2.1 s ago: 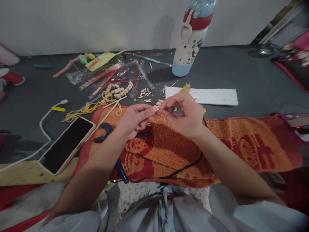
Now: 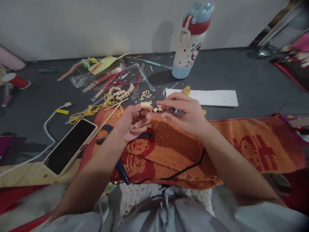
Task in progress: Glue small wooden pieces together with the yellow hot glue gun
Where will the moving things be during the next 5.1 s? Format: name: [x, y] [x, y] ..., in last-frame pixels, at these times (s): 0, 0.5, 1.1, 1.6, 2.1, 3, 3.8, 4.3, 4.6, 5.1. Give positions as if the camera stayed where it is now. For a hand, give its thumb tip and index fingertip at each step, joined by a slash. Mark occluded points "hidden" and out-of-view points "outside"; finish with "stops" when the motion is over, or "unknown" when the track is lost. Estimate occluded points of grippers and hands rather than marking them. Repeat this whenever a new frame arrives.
small bundle of glued wooden sticks: [146, 105] [156, 121] [159, 120] [158, 119] [158, 121] [160, 120] [160, 115] [158, 111] stops
left hand: [146, 104]/[150, 111] [156, 122]/[158, 122] [158, 122]/[160, 122] [157, 121]/[160, 121] [158, 123]/[160, 123] [160, 122]/[161, 121] [160, 115]/[160, 115] [160, 110]/[155, 118] [163, 114]/[155, 112] [162, 118]/[156, 112]
right hand: [161, 114]/[155, 106] [156, 131]/[154, 118] [158, 124]/[158, 119] [157, 125]/[155, 117] [156, 127]/[156, 118] [158, 126]/[160, 118] [157, 123]/[161, 114] [159, 113]/[163, 111] [160, 115]/[158, 110] [160, 115]/[159, 112]

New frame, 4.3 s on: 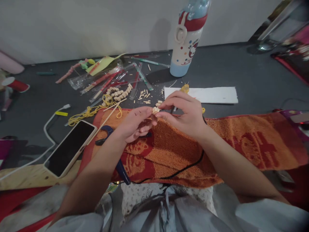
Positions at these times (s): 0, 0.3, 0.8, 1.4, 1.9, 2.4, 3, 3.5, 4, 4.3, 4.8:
left hand: [157, 110]/[153, 118] [160, 114]/[152, 111] [160, 118]/[153, 112] [160, 119]/[154, 112] [158, 118]/[153, 112] [158, 115]/[156, 111] [157, 117]/[158, 112] [156, 117]/[155, 110] [156, 118]/[155, 111] [155, 117]/[152, 111] [156, 113]/[152, 111]

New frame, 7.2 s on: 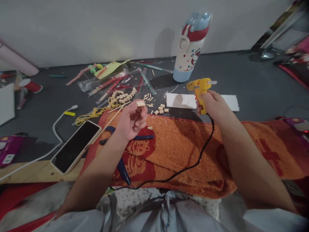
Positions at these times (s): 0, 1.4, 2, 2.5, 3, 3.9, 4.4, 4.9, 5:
yellow hot glue gun: [200, 88] [183, 106] [184, 105] [186, 104] [185, 105] [189, 103] [191, 102] [181, 105] [180, 107]
small bundle of glued wooden sticks: [141, 103] [144, 107] [145, 106] [146, 106] [146, 107] [147, 107] [147, 107] [146, 104] [146, 104]
left hand: [141, 104]/[140, 109] [145, 109]/[145, 109] [145, 109]/[146, 108] [145, 108]/[146, 109] [148, 109]/[147, 109] [148, 108]/[146, 109] [148, 108]/[147, 109] [147, 103]/[144, 107] [147, 103]/[144, 107]
right hand: [198, 93]/[197, 98] [182, 115]/[185, 130] [183, 115]/[184, 127] [186, 114]/[187, 128] [186, 115]/[184, 127] [190, 112]/[191, 127] [191, 112]/[190, 124] [184, 113]/[186, 104] [184, 115]/[186, 105]

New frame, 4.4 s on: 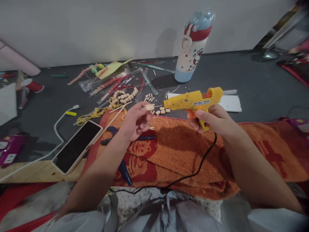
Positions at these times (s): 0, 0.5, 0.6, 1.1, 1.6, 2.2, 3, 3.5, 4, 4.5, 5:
yellow hot glue gun: [196, 102] [183, 105] [182, 107] [179, 111] stops
small bundle of glued wooden sticks: [150, 107] [148, 104] [148, 104] [147, 103] [150, 106] [157, 112] [158, 113] [160, 114] [159, 112] [160, 113] [159, 110]
short wooden stick piece: [152, 128] [152, 128] [152, 128] [153, 126] [154, 124] [159, 112] hidden hidden hidden hidden hidden
left hand: [151, 108]/[149, 109] [149, 103]/[146, 107] [149, 103]/[146, 107] [147, 100]/[145, 107] [151, 105]/[147, 108] [160, 113]/[155, 113] [162, 115]/[155, 113] [163, 115]/[155, 113] [160, 115]/[155, 111] [162, 119]/[157, 111] [160, 115]/[154, 109]
right hand: [194, 112]/[193, 124] [186, 113]/[188, 105] [185, 115]/[188, 106] [155, 127]/[155, 129] [156, 123]/[154, 126] [163, 111]/[157, 114] [164, 112]/[161, 117] [165, 112]/[161, 117] [162, 113]/[162, 115] [161, 116]/[161, 115] [168, 106]/[166, 104]

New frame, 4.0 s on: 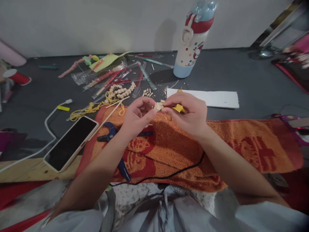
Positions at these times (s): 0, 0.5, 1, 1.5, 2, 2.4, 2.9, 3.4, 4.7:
yellow hot glue gun: [180, 106] [180, 106] [180, 106] [179, 104] [184, 99] [197, 84] [195, 93] [192, 96] [198, 94]
small bundle of glued wooden sticks: [158, 106] [160, 108] [159, 105] [151, 101] stops
left hand: [159, 109]/[154, 105] [162, 113]/[157, 106] [159, 110]/[154, 104] [153, 100]/[147, 103] [153, 102]/[148, 103] [151, 103]/[147, 103] [151, 102]/[147, 105] [151, 105]/[149, 103] [153, 106]/[151, 104]
right hand: [162, 107]/[162, 109] [161, 110]/[161, 110] [168, 100]/[166, 99] [181, 112]/[185, 105] [187, 105]/[191, 108] [194, 88]/[193, 95] [194, 106]/[190, 117] [193, 106]/[191, 121] [197, 106]/[192, 117]

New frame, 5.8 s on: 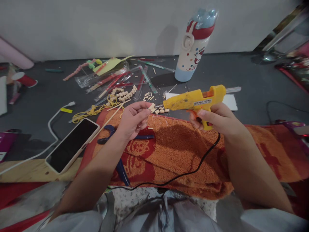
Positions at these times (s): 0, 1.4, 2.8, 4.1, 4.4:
yellow hot glue gun: [197, 101] [202, 93] [197, 101] hidden [185, 101]
left hand: [154, 112]/[151, 108] [152, 109]/[149, 108] [154, 110]/[144, 114] stops
right hand: [197, 112]/[197, 126] [202, 105]/[196, 115] [199, 110]/[190, 122] unknown

